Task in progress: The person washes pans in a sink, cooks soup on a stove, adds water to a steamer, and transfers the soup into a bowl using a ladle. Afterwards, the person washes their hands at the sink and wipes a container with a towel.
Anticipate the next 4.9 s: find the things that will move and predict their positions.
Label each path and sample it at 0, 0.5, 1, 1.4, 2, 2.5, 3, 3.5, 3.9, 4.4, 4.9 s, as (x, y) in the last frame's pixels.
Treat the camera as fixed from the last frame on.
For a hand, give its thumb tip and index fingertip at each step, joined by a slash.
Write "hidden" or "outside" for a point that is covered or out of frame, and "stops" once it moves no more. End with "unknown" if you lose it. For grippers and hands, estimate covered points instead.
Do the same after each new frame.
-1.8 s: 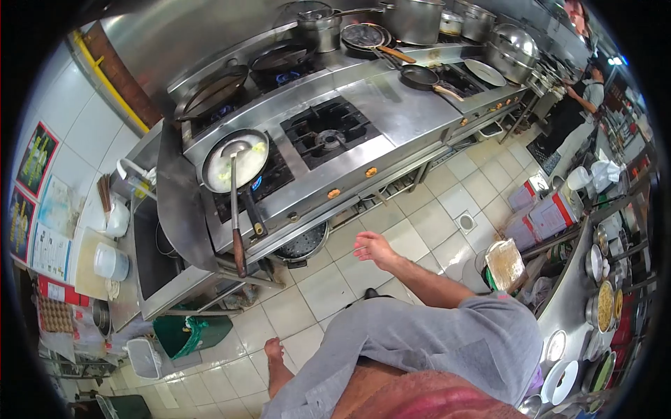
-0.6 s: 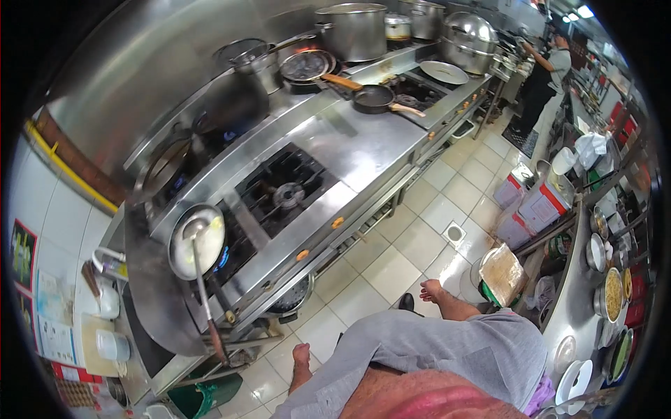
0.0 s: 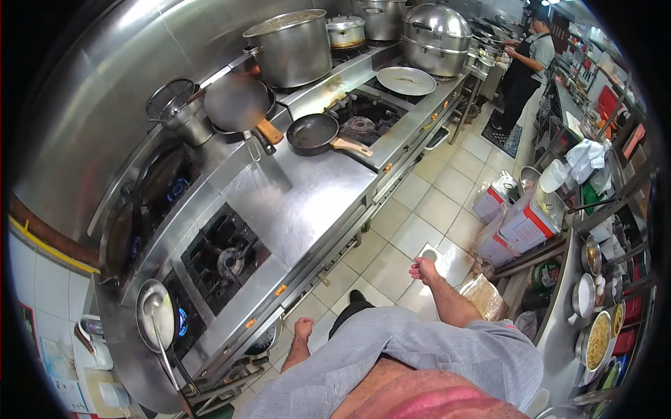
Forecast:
orange stove knob: (433, 117) (424, 126) (417, 134) (413, 141) (411, 146) (410, 150) (408, 156) hidden hidden hidden hidden
left hand: (314, 319)/(310, 319) (312, 282)/(311, 283) (369, 287)/(370, 290) (377, 284)/(375, 287) (382, 286)/(380, 290) (380, 283)/(378, 287) (389, 301)/(384, 308) (388, 362)/(388, 365) (363, 414)/(364, 413) outside outside
right hand: (416, 258)/(414, 258) (417, 190)/(416, 192) (414, 142)/(416, 144) (408, 148)/(408, 145) (410, 145)/(407, 146) (408, 145)/(407, 146) (410, 149)/(405, 157) (371, 251)/(372, 252) (319, 329)/(317, 325) (263, 411)/(268, 408) outside

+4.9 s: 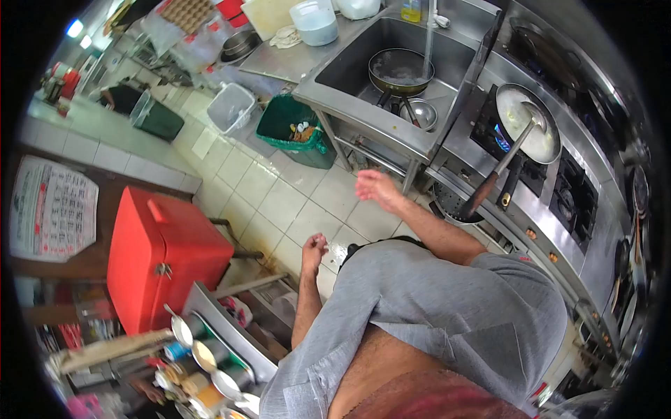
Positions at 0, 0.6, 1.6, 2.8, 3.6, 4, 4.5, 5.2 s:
black nonstick pan with olive exterior: (401, 70) (401, 70) (400, 59) (396, 37) (398, 90) (539, 333) (572, 409) hidden
left hand: (323, 237)/(324, 235) (367, 83)/(366, 80) (398, 89)/(396, 96) (376, 71)/(371, 71) (268, 170)/(297, 190) (413, 314)/(429, 319) (575, 328)/(574, 328) unknown
right hand: (359, 182)/(355, 179) (439, 57)/(443, 58) (445, 21)/(445, 27) (401, 59)/(408, 61) (390, 159)/(388, 163) (486, 377)/(498, 374) outside unknown

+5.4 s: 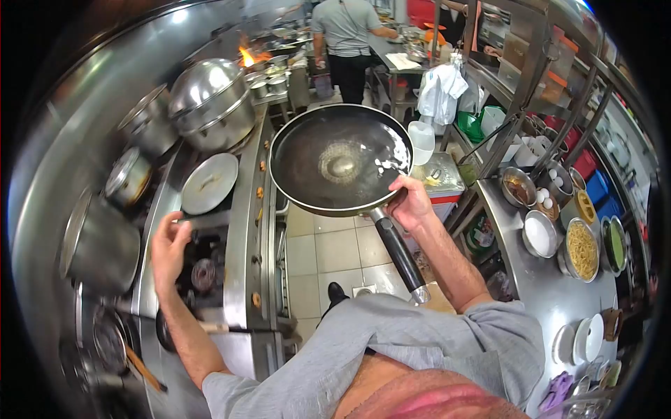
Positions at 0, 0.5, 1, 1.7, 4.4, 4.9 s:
black nonstick pan with olive exterior: (341, 159) (310, 82) (292, 55) (259, 51) hidden (331, 105)
domed steel steamer lid: (206, 88) (206, 88) (212, 85) (187, 89) hidden (201, 89)
left hand: (188, 225)/(182, 215) (206, 72)/(200, 67) (201, 52)/(196, 54) (158, 62)/(154, 63) unknown
right hand: (394, 183)/(392, 182) (336, 86)/(336, 84) (310, 50)/(307, 50) (277, 42)/(272, 46) unknown

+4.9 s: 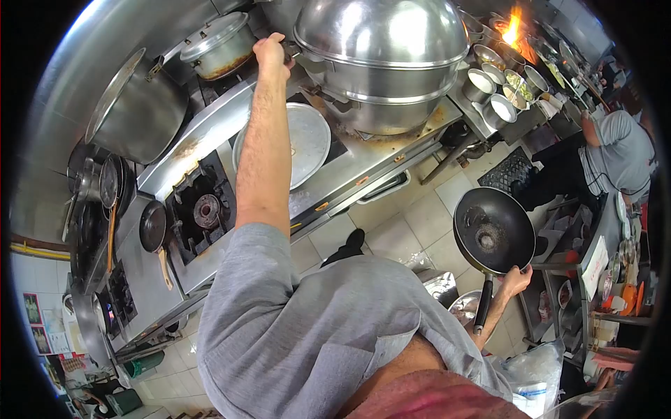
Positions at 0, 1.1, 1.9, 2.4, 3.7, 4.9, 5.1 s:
black nonstick pan with olive exterior: (494, 230) (479, 220) (389, 225) (164, 297) (109, 296) stops
perforated steel steamer tier: (382, 82) (379, 70) (328, 92) hidden hidden hidden hidden
left hand: (282, 34)/(278, 39) (283, 16)/(280, 19) (205, 137)/(186, 117) (140, 378)/(136, 369) (202, 413)/(208, 415) (111, 381)/(110, 374) (120, 378)/(120, 371)
right hand: (517, 269)/(529, 265) (507, 255)/(516, 247) (459, 250)/(468, 224) (184, 289)/(177, 271) (92, 302)/(90, 297) (108, 362)/(107, 356) (113, 368)/(111, 361)

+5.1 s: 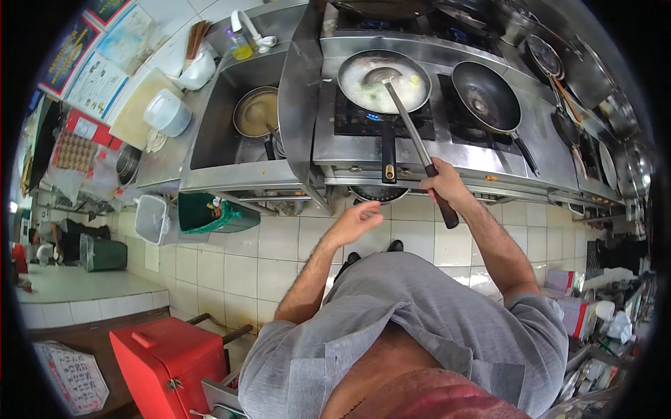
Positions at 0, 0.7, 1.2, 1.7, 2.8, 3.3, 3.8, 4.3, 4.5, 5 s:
long steel ladle with wooden handle: (413, 134) (433, 150) (429, 123) (420, 114) (439, 140) (442, 133) (431, 128) (420, 109) (420, 111) (450, 117)
orange stove knob: hidden hidden hidden hidden (360, 189) (357, 184) (355, 173) stops
left hand: (380, 219)/(378, 204) (387, 164)/(396, 169) (358, 179)/(369, 183) (319, 260)/(318, 269) (367, 191)/(364, 191) (359, 178)/(360, 183) (344, 168)/(354, 170) (348, 166)/(360, 169) (349, 166)/(359, 168) (354, 168)/(357, 167)
right hand: (425, 185)/(425, 168) (461, 202)/(460, 178) (451, 170)/(454, 153) (433, 132)/(425, 135) (462, 191)/(466, 170) (467, 186)/(466, 166) (461, 181)/(459, 164) (432, 144)/(436, 130) (442, 156)/(446, 138) (459, 167)/(466, 150)

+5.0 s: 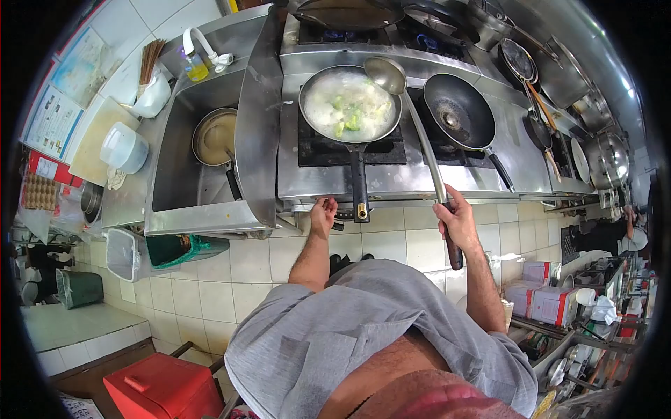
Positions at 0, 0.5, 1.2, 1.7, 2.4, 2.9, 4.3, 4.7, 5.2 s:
frying pan of vegetable soup: (350, 105) (351, 105) (357, 111) (476, 156) (546, 373) (543, 409) outside stops
long steel ladle with wooden handle: (426, 149) (434, 151) (459, 207) (522, 319) outside outside outside stops
left hand: (321, 197)/(325, 196) (349, 194)/(363, 200) (355, 205)/(355, 199) (425, 277)/(428, 276) (498, 394)/(501, 392) (515, 403)/(518, 402) outside stops
right hand: (437, 207)/(443, 186) (441, 216)/(448, 193) (429, 270)/(450, 250) (480, 347)/(495, 332) outside outside outside stops

